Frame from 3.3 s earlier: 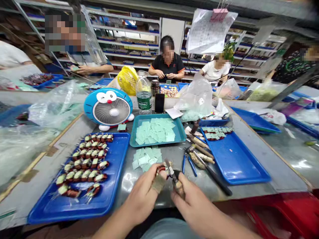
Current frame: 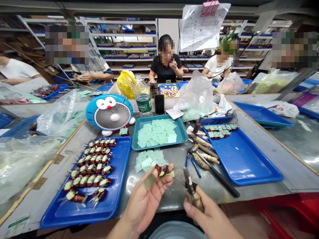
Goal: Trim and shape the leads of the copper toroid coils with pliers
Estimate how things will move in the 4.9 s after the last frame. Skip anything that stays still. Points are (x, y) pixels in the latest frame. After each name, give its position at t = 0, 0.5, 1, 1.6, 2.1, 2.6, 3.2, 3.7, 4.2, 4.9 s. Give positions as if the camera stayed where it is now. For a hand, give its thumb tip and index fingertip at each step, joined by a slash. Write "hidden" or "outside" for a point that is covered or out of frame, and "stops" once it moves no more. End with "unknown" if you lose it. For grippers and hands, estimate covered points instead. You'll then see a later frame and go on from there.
copper toroid coil with green base plate: (163, 171) (171, 181) (178, 191) (181, 195) (181, 195) (170, 181) (175, 183) (180, 184) (182, 189) (187, 189)
pliers with tape-wrapped handles: (192, 191) (194, 196) (201, 198) (203, 193) (201, 192) (193, 195) (191, 194) (194, 187) (196, 185) (194, 188)
left hand: (158, 171)/(161, 170) (175, 194)/(167, 177) (183, 205)/(181, 181) (186, 211)/(183, 183) (186, 208)/(182, 183) (179, 191)/(173, 174) (179, 188)/(182, 181) (183, 193)/(180, 174) (188, 206)/(181, 181) (184, 208)/(190, 187)
right hand: (185, 202)/(183, 196) (193, 200)/(185, 179) (205, 199)/(190, 181) (205, 193)/(192, 175) (200, 190)/(190, 174) (188, 212)/(185, 199) (186, 209)/(189, 209) (191, 191)/(185, 183) (192, 190)/(185, 180) (191, 196)/(188, 189)

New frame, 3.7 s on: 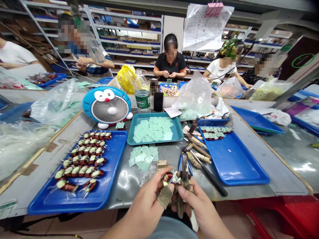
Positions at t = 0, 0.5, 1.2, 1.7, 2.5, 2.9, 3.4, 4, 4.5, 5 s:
copper toroid coil with green base plate: (170, 179) (172, 184) (177, 184) (172, 183) (175, 183) (169, 182) (168, 182) (172, 182) (170, 182) (163, 177)
pliers with tape-wrapped handles: (184, 183) (185, 181) (184, 184) (186, 185) (188, 182) (187, 187) (186, 192) (184, 185) stops
left hand: (172, 187)/(171, 169) (176, 200)/(172, 176) (172, 201)/(180, 182) (173, 193)/(173, 176) (175, 190)/(174, 178) (170, 181)/(169, 173) (172, 187)/(170, 176) (174, 192)/(170, 174) (172, 190)/(169, 174) (163, 177)/(164, 168)
right hand: (180, 186)/(176, 179) (181, 185)/(176, 175) (180, 191)/(178, 185) (181, 188)/(177, 183) (182, 188)/(180, 180) (180, 191)/(176, 186) (181, 197)/(176, 189) (179, 185)/(176, 181) (175, 185)/(174, 178) (177, 190)/(173, 182)

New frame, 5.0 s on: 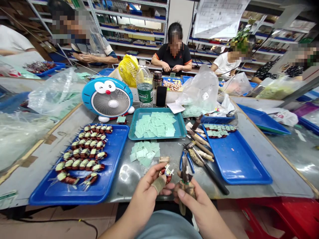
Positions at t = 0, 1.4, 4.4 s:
copper toroid coil with green base plate: (166, 175) (161, 170) (146, 162)
pliers with tape-wrapped handles: (186, 184) (192, 185) (188, 190)
left hand: (166, 175)/(166, 165) (161, 169)/(160, 168) (141, 150)/(150, 154)
right hand: (180, 188)/(175, 179) (186, 193)/(188, 192) unknown

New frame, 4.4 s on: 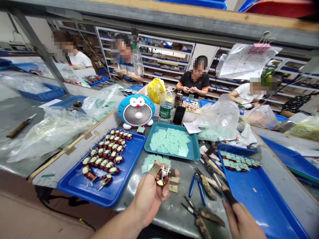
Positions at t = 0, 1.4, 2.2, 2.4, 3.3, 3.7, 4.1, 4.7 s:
copper toroid coil with green base plate: (162, 176) (178, 189) (178, 191) (178, 193) (170, 188) (169, 185) stops
pliers with tape-wrapped handles: (202, 218) (192, 204) (192, 209) (195, 213) (185, 206) (182, 204) (182, 205) (184, 210)
left hand: (160, 163)/(166, 168) (180, 195)/(179, 184) (183, 200)/(183, 197) (182, 195)/(182, 202) (176, 188)/(173, 195) (173, 187)/(171, 195) (172, 188)/(169, 198) (172, 186)/(170, 193)

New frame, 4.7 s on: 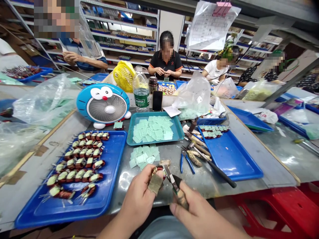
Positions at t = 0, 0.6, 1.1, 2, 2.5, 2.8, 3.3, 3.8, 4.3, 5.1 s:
copper toroid coil with green base plate: (159, 173) (152, 170) (153, 162) (142, 151) (164, 157) (172, 159) (174, 159) (174, 160) (174, 161) (176, 161)
pliers with tape-wrapped handles: (177, 190) (170, 186) (169, 172) (191, 189) (189, 166) (190, 159) (192, 159) (192, 160) (191, 166) (189, 161)
left hand: (162, 172)/(162, 179) (156, 170)/(158, 174) (158, 160)/(157, 164) (140, 147)/(149, 149) (160, 156)/(168, 152) (166, 165)/(170, 155) (171, 163)/(162, 149) (170, 163)/(164, 152) (173, 162)/(168, 154) (176, 168)/(171, 156)
right hand: (174, 208)/(175, 204) (169, 202)/(169, 200) (173, 183)/(169, 180) (184, 194)/(189, 198) (176, 173)/(177, 160) (178, 161)/(178, 153) (181, 163)/(180, 150) (181, 164)/(179, 152) (178, 169)/(177, 156) (182, 162)/(178, 155)

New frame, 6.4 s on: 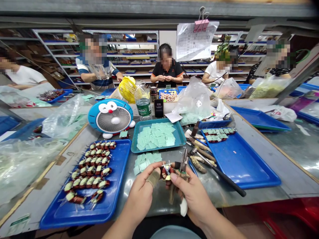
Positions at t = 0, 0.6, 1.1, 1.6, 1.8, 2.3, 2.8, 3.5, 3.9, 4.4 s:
copper toroid coil with green base plate: (167, 173) (169, 172) (166, 168) (164, 169) (167, 169) (175, 170) (174, 172) (173, 171) (170, 180) (167, 168)
pliers with tape-wrapped handles: (182, 171) (185, 171) (181, 177) (181, 178) (183, 178) (190, 172) (189, 171) (187, 171) (192, 190) (193, 174)
left hand: (160, 168)/(164, 163) (164, 179)/(162, 164) (169, 172)/(168, 161) (165, 172)/(163, 159) (169, 174)/(163, 161) (173, 180)/(168, 163) (173, 179)/(168, 168) (171, 178)/(167, 166) (169, 183)/(170, 173) (167, 173)/(167, 164)
right hand: (172, 174)/(171, 165) (173, 176)/(173, 165) (169, 178)/(169, 165) (166, 180)/(172, 162) (170, 181)/(174, 163) (180, 178)/(177, 163) (180, 176)/(175, 166) (178, 172)/(173, 167) (186, 193)/(188, 191) (189, 178)/(187, 171)

